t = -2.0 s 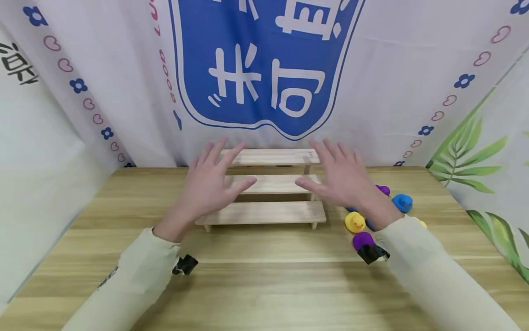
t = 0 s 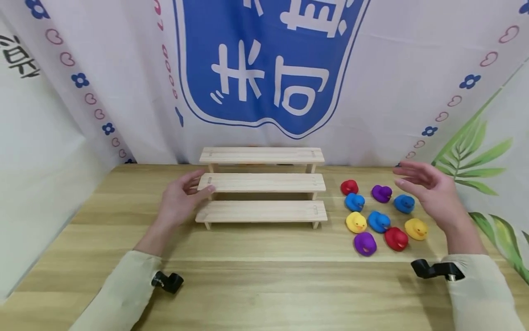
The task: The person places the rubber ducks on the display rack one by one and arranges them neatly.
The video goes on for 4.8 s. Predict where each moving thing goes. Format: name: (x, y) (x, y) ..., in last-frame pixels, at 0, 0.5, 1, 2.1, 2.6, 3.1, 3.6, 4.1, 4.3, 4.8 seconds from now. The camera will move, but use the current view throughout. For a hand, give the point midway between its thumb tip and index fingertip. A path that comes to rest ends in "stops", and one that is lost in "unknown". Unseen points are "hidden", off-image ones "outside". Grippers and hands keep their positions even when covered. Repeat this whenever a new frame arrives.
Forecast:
blue rubber duck: (404, 203) (404, 203) (404, 203) (404, 203) (404, 205) (404, 202) (403, 194) (399, 186) (396, 183) (385, 178)
right hand: (391, 171) (397, 179) (399, 189) (396, 202) (395, 203) (397, 200) (397, 193) (393, 184) (390, 182) (381, 177)

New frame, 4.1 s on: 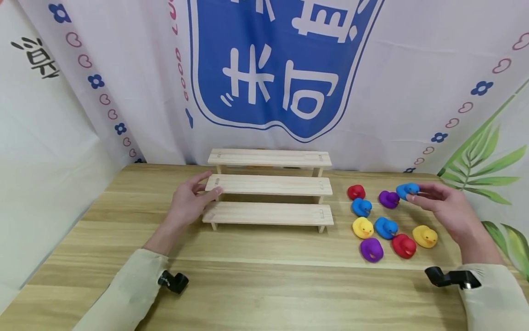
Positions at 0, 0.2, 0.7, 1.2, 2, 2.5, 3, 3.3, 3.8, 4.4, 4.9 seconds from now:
blue rubber duck: (407, 191) (405, 188) (394, 183) (381, 182) (365, 182) (356, 183) (345, 184) (336, 184) (327, 181) (305, 179) (295, 175)
right hand: (401, 189) (399, 187) (389, 182) (377, 181) (360, 181) (350, 182) (340, 183) (330, 183) (321, 181) (299, 179) (288, 175)

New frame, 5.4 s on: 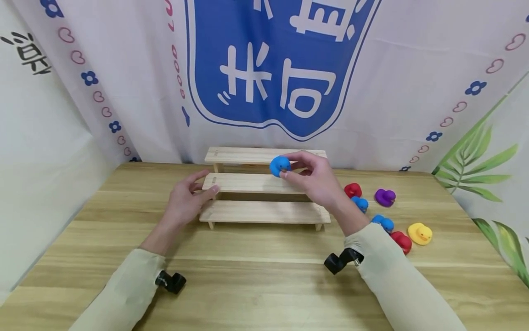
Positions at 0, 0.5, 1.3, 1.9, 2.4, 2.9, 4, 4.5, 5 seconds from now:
blue rubber duck: (280, 166) (272, 161) (253, 154) (246, 153) (243, 151) stops
right hand: (274, 165) (265, 159) (247, 152) (238, 152) (236, 150) (234, 150) (235, 149) (242, 150) (261, 151)

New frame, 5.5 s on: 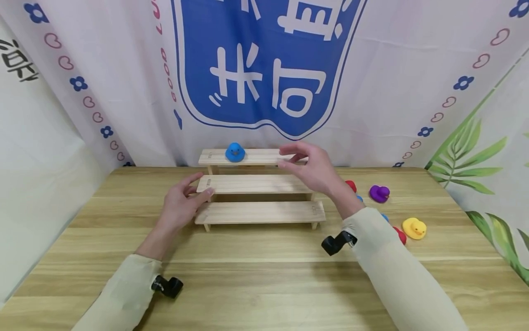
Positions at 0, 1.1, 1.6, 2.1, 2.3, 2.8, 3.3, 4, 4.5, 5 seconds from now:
right hand: (272, 158) (326, 160) (352, 163) (370, 168) (371, 172) (374, 179) (372, 186) (370, 191) (369, 194) (369, 189)

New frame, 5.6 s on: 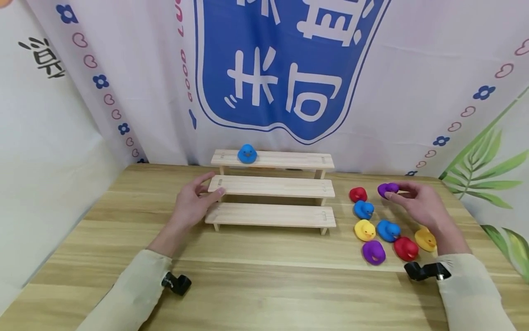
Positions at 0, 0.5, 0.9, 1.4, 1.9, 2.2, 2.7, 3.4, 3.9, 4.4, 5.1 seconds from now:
purple rubber duck: (388, 190) (384, 184) (377, 183) (366, 177) (347, 168) (335, 163) (318, 158) (306, 152) (300, 151) (295, 150) (290, 152)
right hand: (380, 188) (375, 183) (370, 181) (358, 176) (340, 167) (329, 162) (311, 158) (298, 152) (293, 150) (289, 149) (284, 152)

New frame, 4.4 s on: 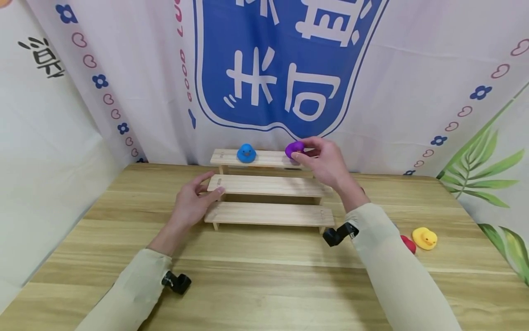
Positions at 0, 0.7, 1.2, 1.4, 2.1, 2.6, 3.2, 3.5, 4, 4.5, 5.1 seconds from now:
purple rubber duck: (294, 150) (289, 152) (287, 154) stops
right hand: (288, 149) (282, 151) (279, 153) (278, 153) (278, 153) (278, 154) (278, 155) (278, 154) (291, 140) (318, 138) (336, 151)

